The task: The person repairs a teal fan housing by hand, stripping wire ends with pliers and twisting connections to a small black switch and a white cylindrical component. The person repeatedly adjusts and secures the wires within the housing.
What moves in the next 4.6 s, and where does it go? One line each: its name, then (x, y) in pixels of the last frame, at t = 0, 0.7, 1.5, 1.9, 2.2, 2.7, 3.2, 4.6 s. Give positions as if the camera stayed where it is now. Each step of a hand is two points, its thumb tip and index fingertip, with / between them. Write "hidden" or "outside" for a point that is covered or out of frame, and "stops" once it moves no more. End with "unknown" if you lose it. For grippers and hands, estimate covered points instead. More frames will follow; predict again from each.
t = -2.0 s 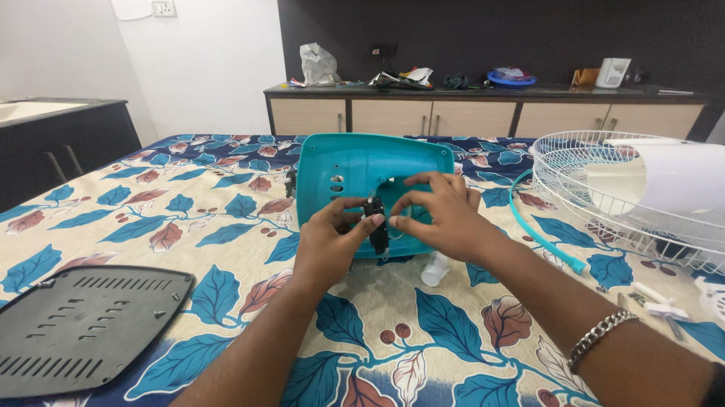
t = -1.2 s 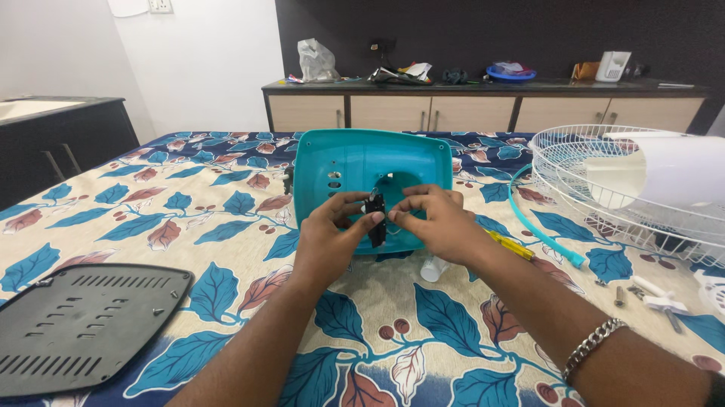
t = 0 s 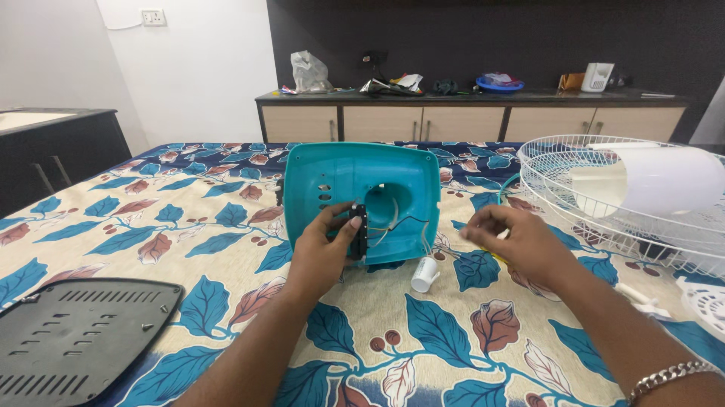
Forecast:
white cylindrical capacitor with wire leads: (425, 275) (421, 281) (433, 239) (415, 290) (417, 286) (433, 282) (433, 276) (435, 283)
left hand: (355, 220)/(353, 206) (347, 220)/(347, 214) (353, 225)/(348, 206) (350, 228)/(339, 203) (371, 229)/(363, 196) (400, 245)/(396, 210) (393, 234)/(386, 235) (402, 236)/(406, 226)
right hand: (466, 237)/(471, 236) (436, 286)/(427, 279) (452, 230)/(436, 231) (426, 282)/(418, 276) (414, 256)/(412, 227) (418, 214)/(407, 236) (412, 223)/(407, 223) (417, 231)/(409, 236)

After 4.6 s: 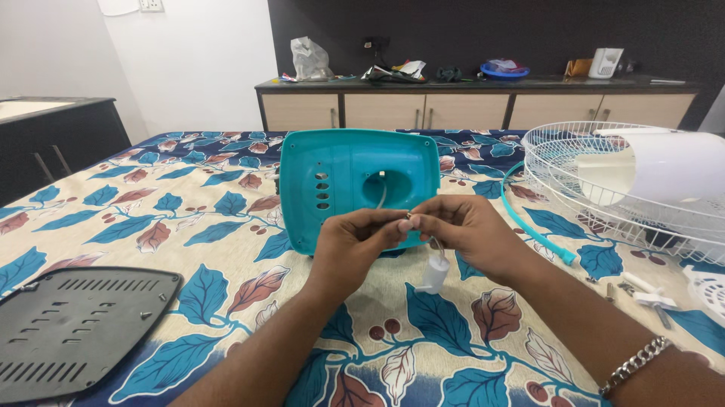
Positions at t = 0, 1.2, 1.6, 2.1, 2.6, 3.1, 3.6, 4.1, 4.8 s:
white cylindrical capacitor with wire leads: (435, 272) (485, 299) (484, 295) (481, 291) (480, 287) (474, 289) (470, 292) (463, 290) (455, 287)
left hand: (401, 225)/(406, 215) (412, 238)/(410, 230) (391, 206)/(400, 219) (400, 224)/(403, 238) (408, 238)/(405, 233) (397, 226)/(402, 236) (398, 248)/(393, 239) (390, 227)/(386, 239) (388, 231)/(385, 226)
right hand: (417, 220)/(408, 225) (434, 225)/(435, 240) (426, 228)/(420, 221) (420, 235)/(415, 223) (425, 230)/(428, 253) (418, 233)/(413, 223) (415, 229)/(413, 249) (410, 239)/(407, 230) (403, 238)/(402, 253)

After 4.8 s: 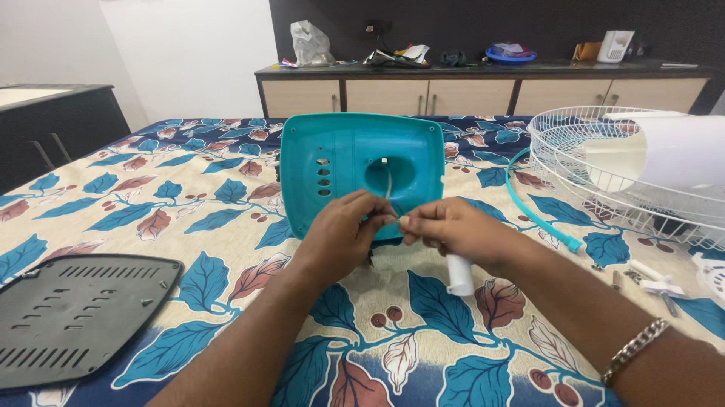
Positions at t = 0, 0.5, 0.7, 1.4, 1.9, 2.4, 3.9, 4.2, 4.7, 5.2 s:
white cylindrical capacitor with wire leads: (459, 274) (432, 257) (429, 260) (402, 268) (396, 263) (406, 253) (454, 264) (457, 264) (456, 265) (451, 271)
left hand: (391, 217)/(388, 212) (392, 208)/(391, 194) (403, 224)/(407, 208) (392, 201)/(393, 201) (386, 198)/(391, 201) (385, 194)/(390, 192) (395, 215)/(395, 182) (392, 217)/(398, 210) (397, 219)/(393, 184) (393, 200)/(398, 204)
right hand: (406, 225)/(405, 240) (416, 202)/(406, 210) (410, 208)/(405, 212) (412, 197)/(404, 201) (419, 192)/(410, 196) (424, 188)/(419, 192) (412, 205)/(404, 216) (415, 211)/(407, 222) (418, 207)/(412, 219) (414, 208)/(405, 221)

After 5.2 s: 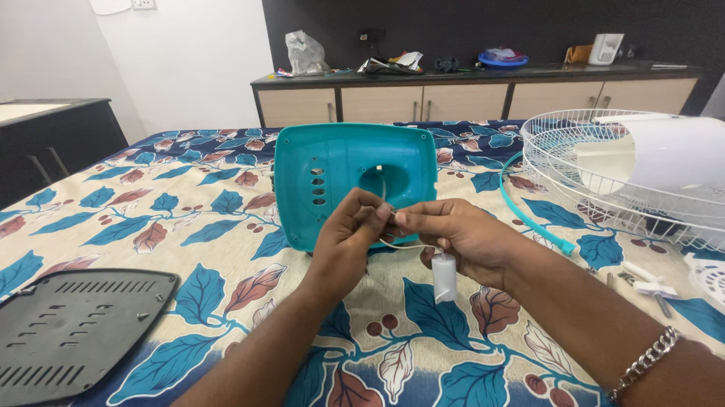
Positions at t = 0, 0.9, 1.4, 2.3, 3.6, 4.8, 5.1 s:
white cylindrical capacitor with wire leads: (444, 277) (433, 263) (434, 281) (382, 269) stops
small metal scissors: hidden hidden hidden (445, 232) (456, 250) (446, 230) (457, 209)
left hand: (385, 207)/(390, 210) (403, 219)/(409, 216) (401, 225)/(410, 223) (380, 208)/(386, 200) stops
right hand: (406, 214)/(398, 227) (447, 183)/(442, 183) (460, 200)/(442, 204) (461, 253)/(469, 246) (487, 266)/(488, 260) (478, 243)/(480, 232) (457, 214)/(463, 215)

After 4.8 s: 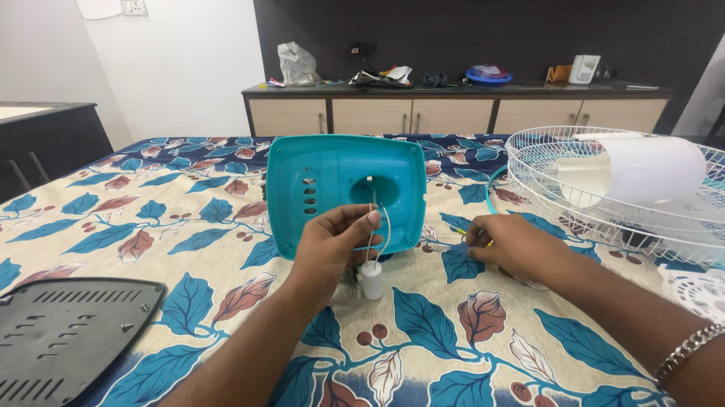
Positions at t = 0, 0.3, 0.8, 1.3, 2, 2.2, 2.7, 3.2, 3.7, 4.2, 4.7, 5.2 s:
white cylindrical capacitor with wire leads: (372, 280) (372, 280) (364, 285) (364, 285) (365, 287) (366, 286) (367, 286) (364, 281) (365, 283) (359, 282) stops
small metal scissors: (437, 241) (448, 220) (403, 225) (401, 232) (406, 219) (437, 204) (414, 216) (407, 221) (399, 231) (398, 231) (412, 220) (398, 232)
left hand: (374, 216)/(376, 213) (375, 216)/(379, 214) (375, 218)/(383, 222) (380, 221)/(389, 226) (387, 223)/(394, 228) (382, 220)/(378, 209) (384, 229)/(389, 230) (378, 218)/(377, 218) (382, 222)/(382, 218) (382, 222)/(383, 218) (376, 216)/(379, 217) (381, 220)/(382, 220)
right hand: (468, 254)/(471, 243) (449, 226)/(454, 227) (395, 249)/(415, 248) (393, 257)/(420, 254) (407, 242)/(427, 257) (419, 207)/(424, 233) (396, 236)/(404, 222) (395, 239)/(413, 259) (390, 254)/(408, 270) (390, 255)/(412, 274) (406, 240)/(421, 263) (390, 257)/(416, 277)

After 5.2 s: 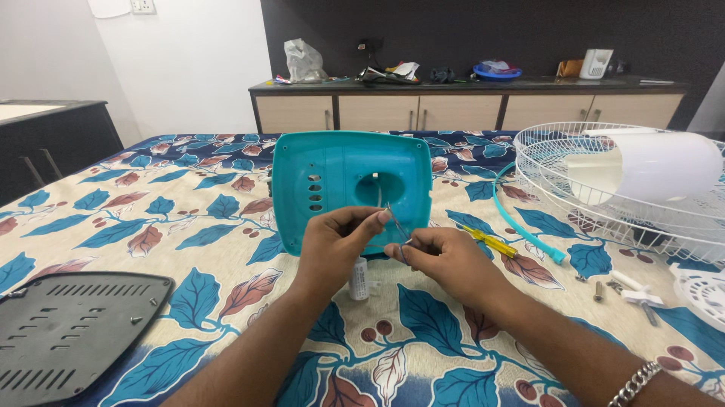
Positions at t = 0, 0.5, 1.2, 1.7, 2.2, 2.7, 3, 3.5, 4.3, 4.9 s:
white cylindrical capacitor with wire leads: (358, 279) (355, 277) (353, 274) (356, 282) (408, 294) stops
small metal scissors: (400, 228) (397, 230) (400, 219) (480, 191) (496, 179) (435, 207) (427, 219) (425, 217) (453, 203) (403, 239)
left hand: (383, 217)/(384, 217) (381, 216)/(383, 216) (382, 214)/(383, 213) (391, 222)/(389, 222) (413, 200)/(418, 183) (385, 218)/(384, 207) (390, 228)/(389, 208) (391, 234)/(393, 226) (385, 224)/(380, 219) (385, 223)/(382, 215)
right hand: (392, 253)/(418, 274) (391, 253)/(415, 274) (402, 227)/(412, 258) (474, 178)/(468, 214) (480, 184)/(474, 206) (426, 227)/(437, 207) (406, 243)/(434, 212) (412, 231)/(433, 211) (431, 212)/(444, 209) (394, 265)/(414, 273)

